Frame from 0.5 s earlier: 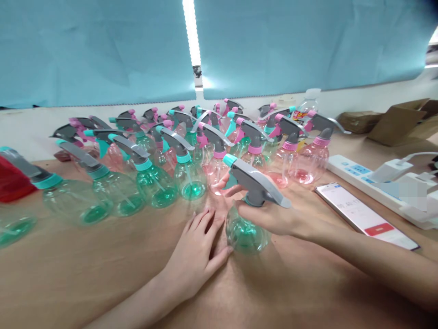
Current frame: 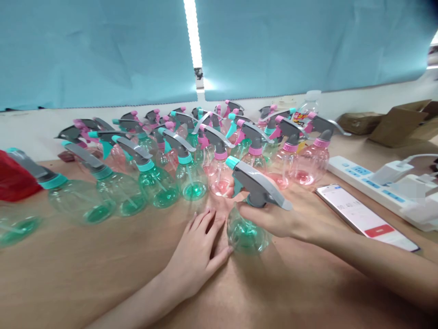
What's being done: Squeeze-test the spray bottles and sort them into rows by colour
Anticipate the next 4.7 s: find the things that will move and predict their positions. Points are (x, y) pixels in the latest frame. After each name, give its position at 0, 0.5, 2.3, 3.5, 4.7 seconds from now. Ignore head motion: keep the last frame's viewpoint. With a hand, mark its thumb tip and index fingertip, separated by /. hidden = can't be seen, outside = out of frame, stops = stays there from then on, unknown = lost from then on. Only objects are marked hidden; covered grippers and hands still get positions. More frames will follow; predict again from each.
green spray bottle with grey trigger head: (249, 219) (249, 220) outside (41, 215) (35, 210)
green spray bottle with grey trigger head: (75, 196) (75, 196) (75, 196) (77, 205) (179, 259)
right hand: (245, 202)/(245, 199) (239, 204)/(227, 196) outside (38, 204)/(57, 192) (126, 283)/(148, 233)

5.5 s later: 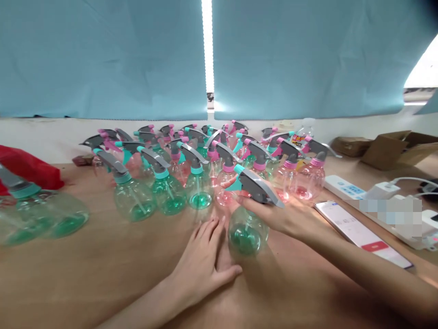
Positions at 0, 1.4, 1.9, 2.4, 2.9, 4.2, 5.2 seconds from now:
left hand: (239, 272)/(230, 219) (239, 269)/(229, 226) (238, 268)/(230, 226) (239, 267)/(230, 226) (240, 267)/(229, 228) (239, 265)/(230, 227) (238, 263)/(232, 228)
right hand: (251, 203)/(244, 198) (239, 204)/(223, 195) (238, 204)/(226, 195) (240, 208)/(228, 187) (245, 210)/(226, 182) (246, 208)/(261, 210) (245, 208)/(230, 174)

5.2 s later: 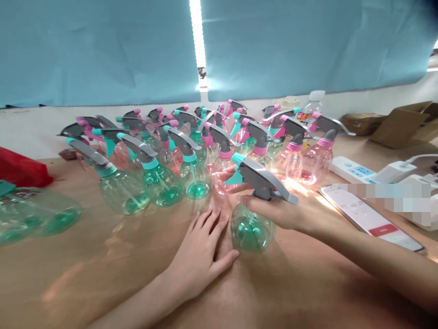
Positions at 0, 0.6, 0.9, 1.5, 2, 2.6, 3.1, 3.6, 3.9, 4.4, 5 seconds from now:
right hand: (243, 198)/(224, 161) (243, 198)/(227, 179) (242, 198)/(227, 179) (240, 195)/(226, 178) (245, 197)/(238, 188) (243, 196)/(231, 180) (244, 197)/(230, 180) (244, 197)/(230, 182) (244, 197)/(228, 180) (244, 197)/(228, 184) (245, 196)/(224, 176)

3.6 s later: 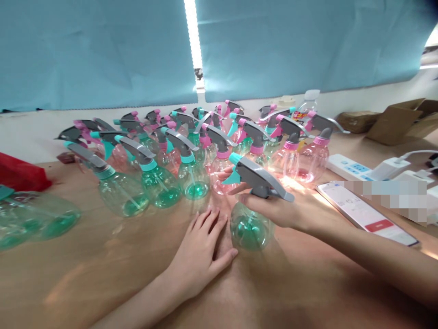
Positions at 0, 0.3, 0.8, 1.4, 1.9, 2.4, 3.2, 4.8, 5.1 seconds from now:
right hand: (241, 197)/(227, 182) (242, 196)/(225, 180) (242, 196)/(226, 184) (242, 195)/(221, 176) (243, 200)/(233, 192) (246, 200)/(241, 195) (243, 198)/(224, 177) (248, 198)/(236, 189) (249, 198)/(246, 195)

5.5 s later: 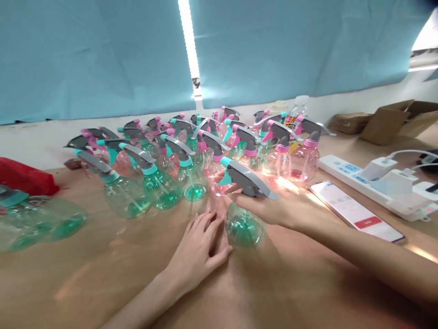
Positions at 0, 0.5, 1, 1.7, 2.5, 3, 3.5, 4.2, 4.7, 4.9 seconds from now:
green spray bottle with grey trigger head: (246, 215) (224, 231) (107, 294) (73, 228) (88, 208) (86, 202) stops
green spray bottle with grey trigger head: (125, 190) (125, 190) (125, 190) (124, 198) (129, 194) (125, 201) (144, 261) (244, 238) (245, 227) (248, 219)
left hand: (228, 246)/(226, 221) (225, 261)/(210, 220) (128, 299)/(101, 268) (67, 234)/(52, 226) (90, 213)/(68, 211) (77, 230)/(58, 216) unknown
right hand: (239, 196)/(230, 195) (208, 215)/(192, 198) outside/(46, 273) (83, 183)/(88, 162) (97, 176)/(102, 168) (93, 185)/(92, 173) (76, 268)/(83, 227) (212, 236)/(209, 212) (230, 210)/(223, 201) (230, 198)/(228, 193)

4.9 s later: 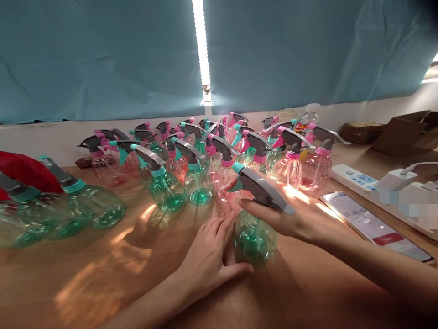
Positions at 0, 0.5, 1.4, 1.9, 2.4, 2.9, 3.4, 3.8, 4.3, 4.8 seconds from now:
green spray bottle with grey trigger head: (257, 228) (256, 221) (259, 220) stops
left hand: (254, 274)/(241, 215) (249, 266)/(239, 220) (248, 262)/(239, 221) stops
right hand: (242, 204)/(240, 199) (248, 203)/(227, 183) (241, 196)/(247, 200) (241, 196)/(228, 181) (242, 198)/(232, 182) (243, 202)/(232, 185) (245, 203)/(233, 190) (246, 205)/(235, 193) (246, 201)/(238, 197) (246, 201)/(235, 188)

